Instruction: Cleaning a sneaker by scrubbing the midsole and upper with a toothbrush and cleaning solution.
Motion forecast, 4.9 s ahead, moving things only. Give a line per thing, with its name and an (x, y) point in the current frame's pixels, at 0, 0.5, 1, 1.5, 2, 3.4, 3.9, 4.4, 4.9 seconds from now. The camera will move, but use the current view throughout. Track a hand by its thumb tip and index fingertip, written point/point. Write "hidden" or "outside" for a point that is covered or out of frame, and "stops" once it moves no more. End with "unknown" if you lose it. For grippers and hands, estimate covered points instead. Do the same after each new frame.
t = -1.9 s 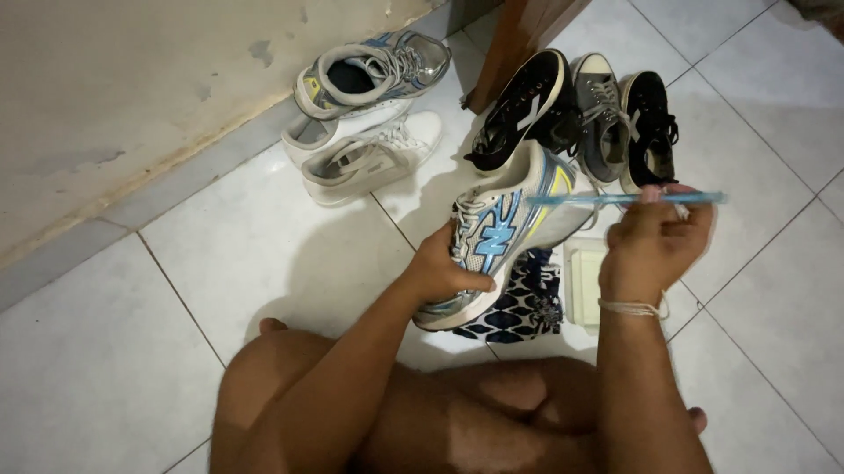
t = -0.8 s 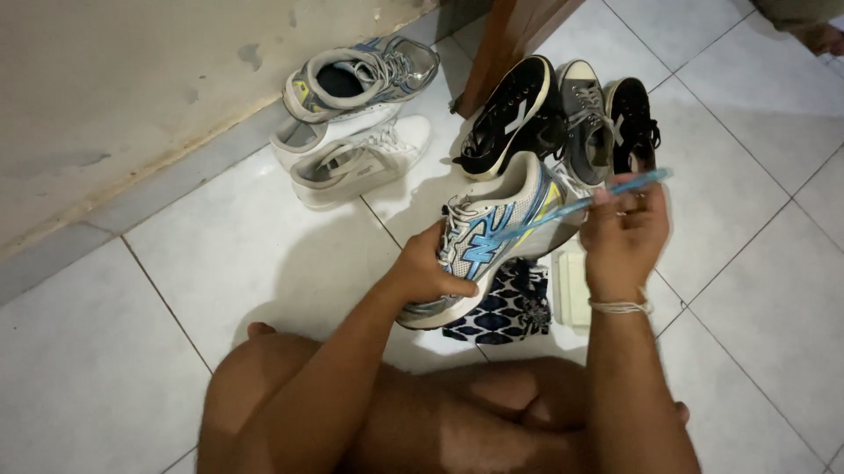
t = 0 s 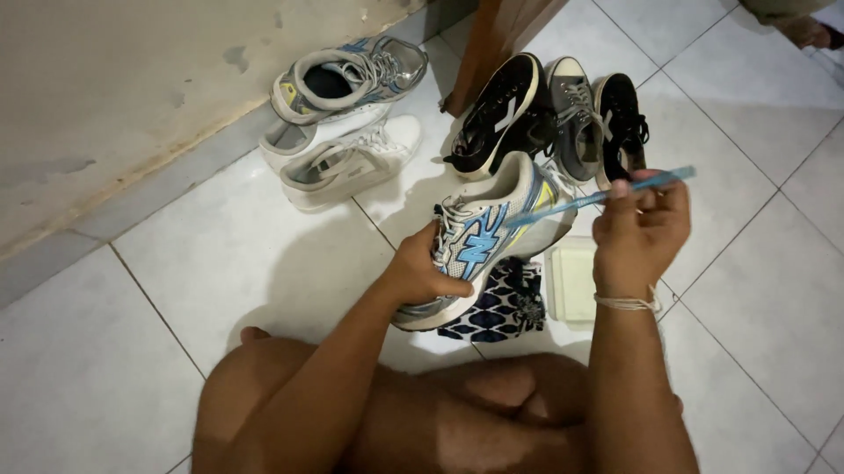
silver and blue running sneaker: (484, 241) (480, 238) (480, 237) (480, 233) (480, 239) (483, 231) stops
blue toothbrush: (599, 198) (579, 205) (574, 212) (577, 203) (546, 212) (563, 203) (570, 199) (576, 191) (579, 198)
left hand: (471, 289)/(456, 245) (471, 289)/(453, 244) (473, 287)/(452, 242) (468, 287)/(452, 240) (470, 291)/(455, 241) (477, 282)/(453, 242) (476, 282)/(454, 242) (484, 269)/(454, 232) (490, 271)/(459, 232)
right hand: (628, 182)/(642, 177) (608, 187)/(628, 182) (602, 195)/(621, 189) (610, 189)/(627, 183) (566, 195)/(587, 191) (591, 184)/(604, 179) (599, 181)/(613, 177) (603, 177)/(621, 173) (614, 186)/(628, 186)

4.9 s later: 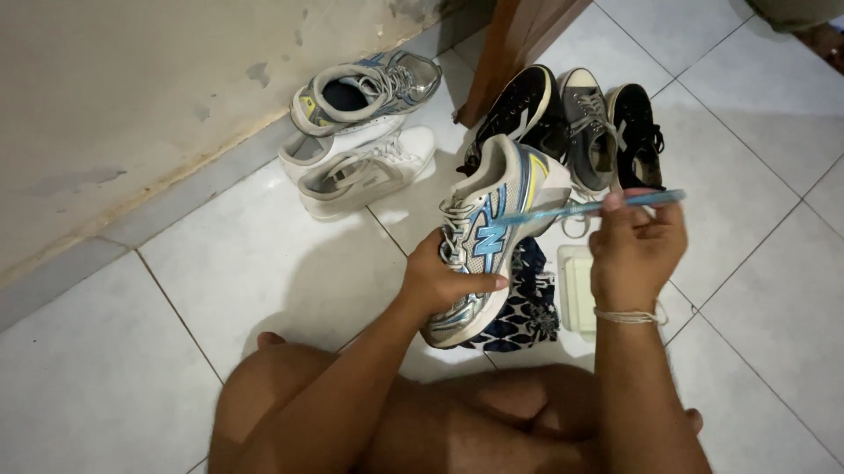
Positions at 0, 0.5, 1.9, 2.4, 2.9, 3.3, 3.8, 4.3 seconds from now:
blue toothbrush: (588, 208) (580, 206) (535, 247) (530, 253) (553, 234) (568, 226) (612, 213) (615, 211)
left hand: (500, 282)/(469, 243) (499, 280)/(457, 243) (489, 293)/(454, 236) (489, 299)/(457, 245) (488, 293)/(457, 249) (481, 288)/(460, 240) (485, 295)/(469, 242) (483, 298)/(469, 238)
right hand: (624, 196)/(637, 196) (604, 191)/(626, 190) (538, 235)/(557, 231) (529, 241)/(550, 233) (573, 216)/(588, 212) (582, 220)/(599, 203) (640, 203)/(658, 202) (646, 199)/(658, 200)

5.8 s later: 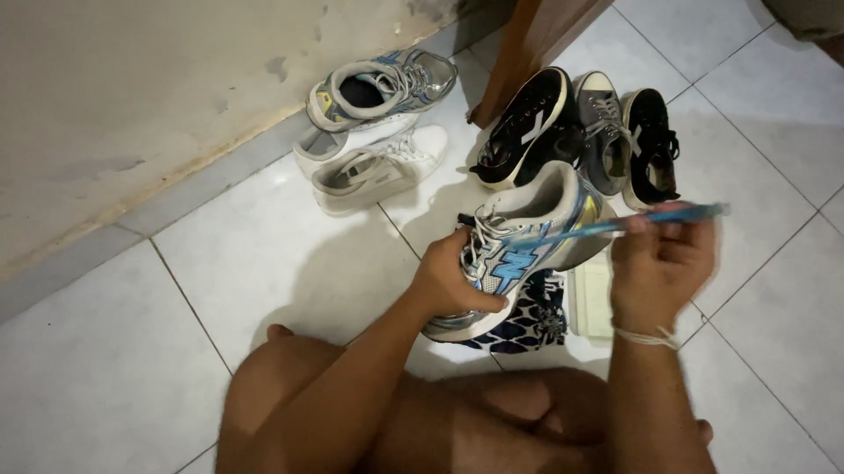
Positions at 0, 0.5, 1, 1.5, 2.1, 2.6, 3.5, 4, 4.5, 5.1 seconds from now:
silver and blue running sneaker: (516, 249) (513, 247) (509, 246) (513, 245) (511, 246) (514, 245) (513, 241) (515, 250) (511, 246) (505, 230)
blue toothbrush: (617, 225) (611, 240) (575, 236) (601, 233) (574, 236) (585, 238) (626, 217) (622, 228) (614, 226) (629, 217)
left hand: (497, 301)/(483, 249) (498, 301)/(483, 249) (498, 295)/(473, 252) (496, 296)/(480, 247) (503, 296)/(482, 250) (506, 295)/(486, 250) (496, 293)/(489, 252) (489, 303)/(485, 268) (489, 297)/(484, 263) (491, 283)/(479, 236)
right hand: (633, 215)/(663, 211) (615, 233)/(647, 230) (595, 218)/(610, 216) (618, 224)/(643, 216) (581, 221)/(600, 212) (605, 219)/(623, 212) (646, 211)/(663, 199) (633, 224)/(657, 208) (628, 218)/(648, 207) (644, 208)/(666, 208)

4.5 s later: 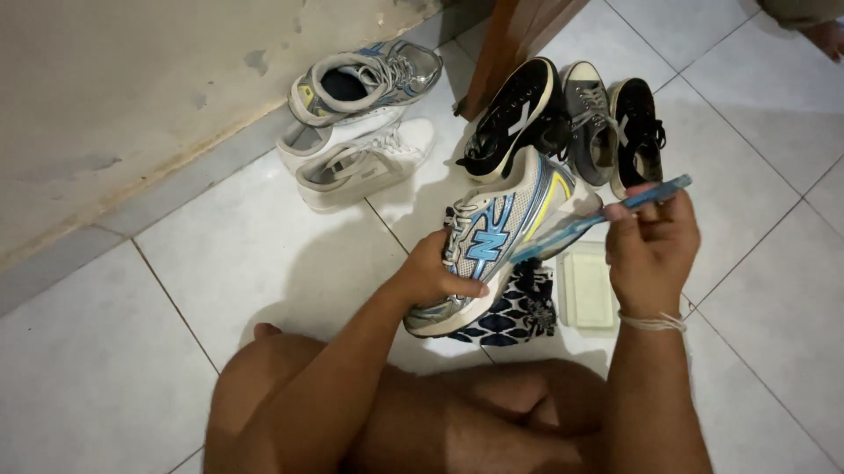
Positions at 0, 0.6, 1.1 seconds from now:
blue toothbrush: (600, 217) (615, 208) (609, 213)
left hand: (477, 292)/(472, 257) (480, 277)/(466, 231) (483, 294)/(476, 237)
right hand: (614, 209)/(634, 197) (629, 198)/(651, 198) (634, 198)/(653, 201)

